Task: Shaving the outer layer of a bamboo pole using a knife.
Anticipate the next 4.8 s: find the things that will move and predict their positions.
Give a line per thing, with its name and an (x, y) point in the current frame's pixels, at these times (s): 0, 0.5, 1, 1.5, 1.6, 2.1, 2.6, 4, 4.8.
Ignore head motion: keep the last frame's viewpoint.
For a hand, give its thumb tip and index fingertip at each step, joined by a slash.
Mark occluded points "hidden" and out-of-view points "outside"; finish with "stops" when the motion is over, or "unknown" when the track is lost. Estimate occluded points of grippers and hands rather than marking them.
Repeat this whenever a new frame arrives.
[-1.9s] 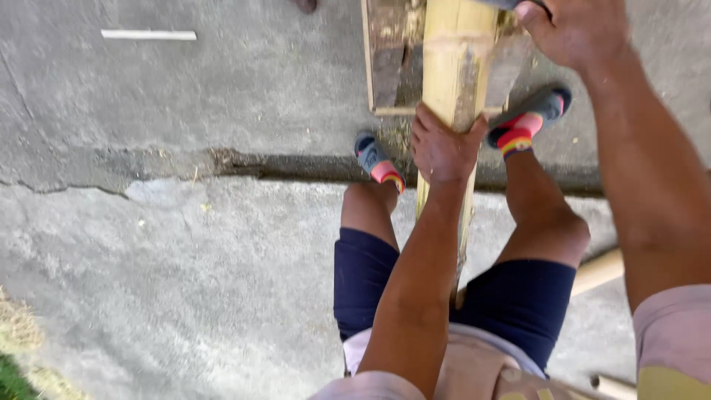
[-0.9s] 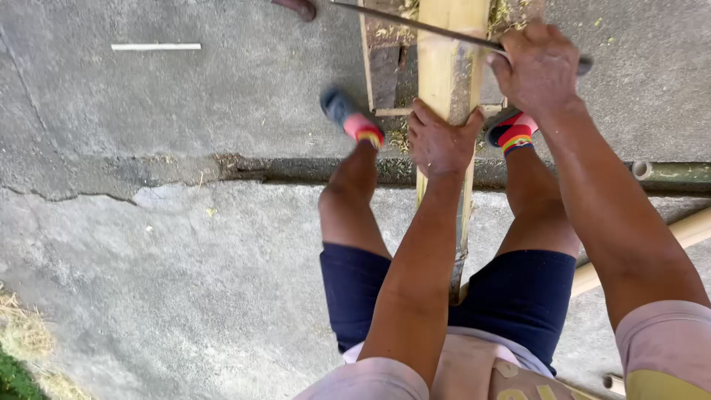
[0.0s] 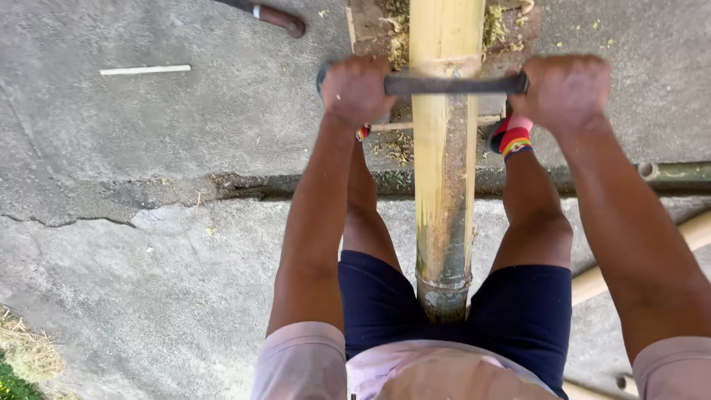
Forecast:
long dark-bladed machete knife: (461, 86) (466, 79) (460, 90) (457, 87) (458, 80) (451, 81) (451, 78) (446, 73) (444, 85)
left hand: (398, 84)/(377, 80) (393, 89)/(380, 72) (389, 83)/(376, 79) (388, 83)/(378, 71) (387, 82)/(377, 70) (384, 79)/(373, 72) (381, 70)/(371, 62) (381, 77)/(369, 66) (376, 79)/(364, 68)
right hand: (513, 77)/(543, 94) (513, 86)/(536, 90) (510, 90)/(541, 98) (505, 96)/(531, 102) (507, 86)/(533, 89) (502, 86)/(531, 94) (502, 92)/(528, 98) (501, 84)/(519, 99) (496, 84)/(519, 98)

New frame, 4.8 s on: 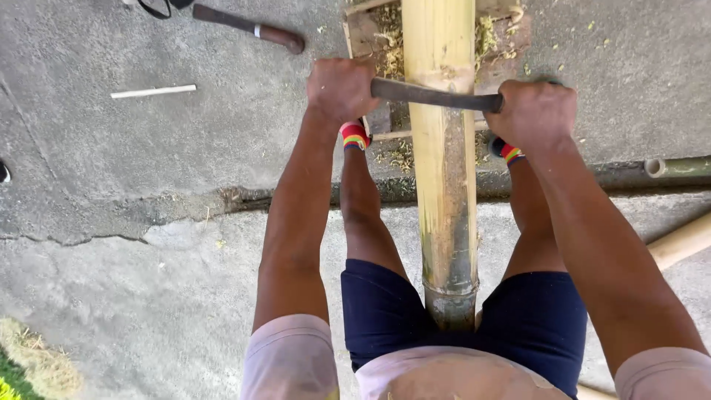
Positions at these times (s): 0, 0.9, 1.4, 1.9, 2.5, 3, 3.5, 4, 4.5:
left hand: (374, 97)/(362, 87) (377, 87)/(367, 75) (378, 92)/(368, 73) (372, 82)/(364, 70) (379, 85)/(367, 72) (378, 95)/(371, 82) (378, 91)/(371, 84) (384, 100)/(375, 84) (381, 99)/(366, 79)
right hand: (492, 95)/(516, 108) (490, 105)/(513, 117) (492, 107)/(505, 121) (484, 111)/(500, 118) (487, 111)/(503, 118) (494, 112)/(508, 114) (503, 101)/(523, 116) (509, 107)/(526, 116) (500, 110)/(511, 126)

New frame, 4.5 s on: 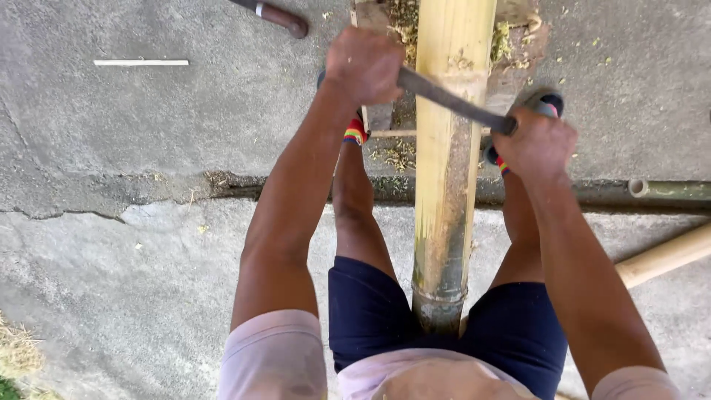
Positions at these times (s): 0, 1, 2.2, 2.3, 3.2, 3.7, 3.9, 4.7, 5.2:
long dark-bladed machete knife: (453, 102) (450, 107) (431, 102) (466, 56) (470, 29) (453, 37) (440, 55) (473, 36) (475, 42)
left hand: (392, 90)/(378, 67) (484, 196)/(477, 190) (493, 210)/(479, 202) (492, 210)/(477, 203) stops
right hand: (510, 113)/(519, 130) (481, 131)/(506, 132) (473, 115)/(499, 120) (484, 103)/(505, 114) (489, 73)/(496, 85) (483, 65)/(499, 76) (482, 74)/(497, 84) stops

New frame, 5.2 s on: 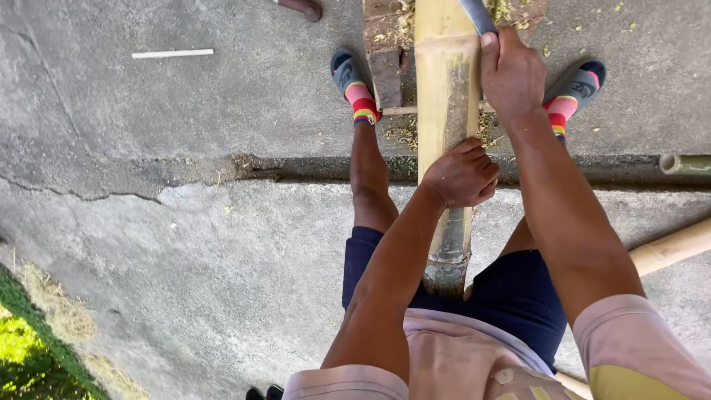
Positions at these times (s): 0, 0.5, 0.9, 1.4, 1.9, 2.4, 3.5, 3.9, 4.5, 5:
long dark-bladed machete knife: (473, 9) (474, 10) (445, 23) (479, 11) (440, 26) (454, 21) (463, 68) (462, 67) (470, 66) (467, 59)
left hand: (493, 181)/(480, 179) (493, 180)/(478, 180) (494, 179)/(478, 177) (493, 180)/(478, 179) (493, 177)/(480, 173) (494, 175)/(478, 174) (405, 50)/(387, 52) (400, 50)/(391, 40) (407, 53)/(398, 40) (401, 45)/(394, 37)
right hand: (482, 42)/(492, 54) (485, 40)/(495, 53) (478, 46)/(490, 57) (484, 38)/(499, 52) (472, 46)/(491, 54) (479, 46)/(493, 54) (524, 67)/(542, 85) (521, 60)/(542, 86) (526, 69)/(541, 87) (527, 65)/(542, 88)

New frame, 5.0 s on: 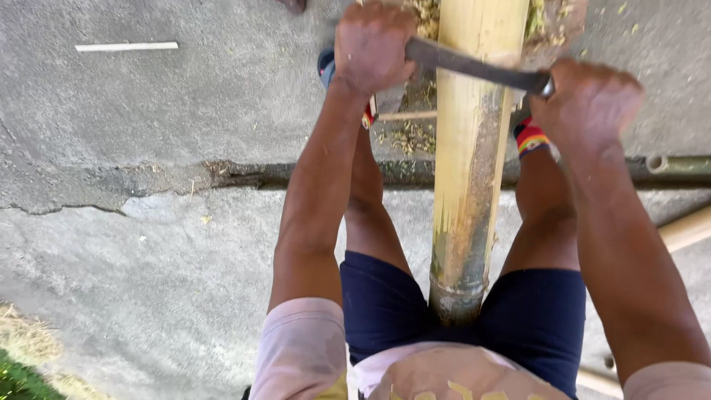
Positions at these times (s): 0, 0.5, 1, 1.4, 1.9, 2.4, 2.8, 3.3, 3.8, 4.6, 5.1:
long dark-bladed machete knife: (480, 70) (473, 63) (466, 78) (463, 73) (463, 77) (462, 78) (463, 69) (461, 76) (460, 67) (472, 77) (477, 37)
left hand: (406, 51)/(399, 44) (400, 36)/(394, 39) (399, 49)/(395, 36) (402, 43)/(397, 31) (392, 42)/(393, 37) (405, 40)/(396, 31) (403, 50)/(397, 34) (400, 40)/(399, 29) (398, 31)/(398, 18) (431, 67)/(411, 24) (451, 27)/(404, 7)
right hand: (544, 79)/(559, 105) (535, 77)/(551, 106) (522, 89)/(533, 114) (524, 90)/(534, 113) (524, 88)/(534, 112) (515, 94)/(527, 102) (515, 92)/(529, 108) (508, 93)/(522, 101) (509, 89)/(523, 98) (507, 110)/(527, 101) (526, 56)/(552, 68)

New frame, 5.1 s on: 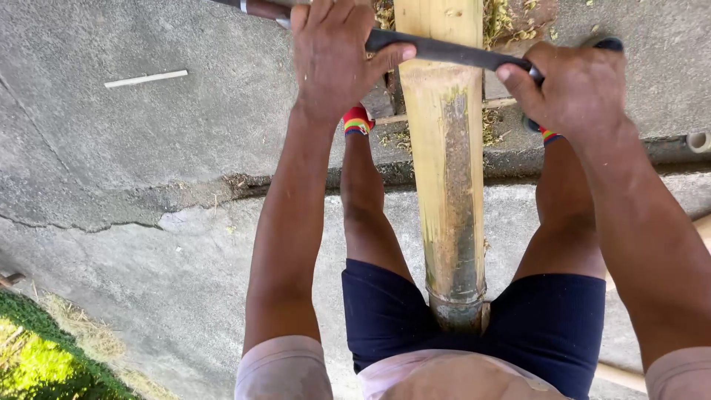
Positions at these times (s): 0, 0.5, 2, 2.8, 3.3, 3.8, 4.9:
long dark-bladed machete knife: (450, 53) (446, 24) (460, 46) (458, 67) (461, 20) (466, 59) (467, 59)
right hand: (508, 65)/(542, 73) (510, 63)/(543, 68) (523, 84)/(553, 97) (527, 75)/(563, 88) (523, 69)/(572, 70) (527, 62)/(572, 47) (527, 63)/(578, 57)

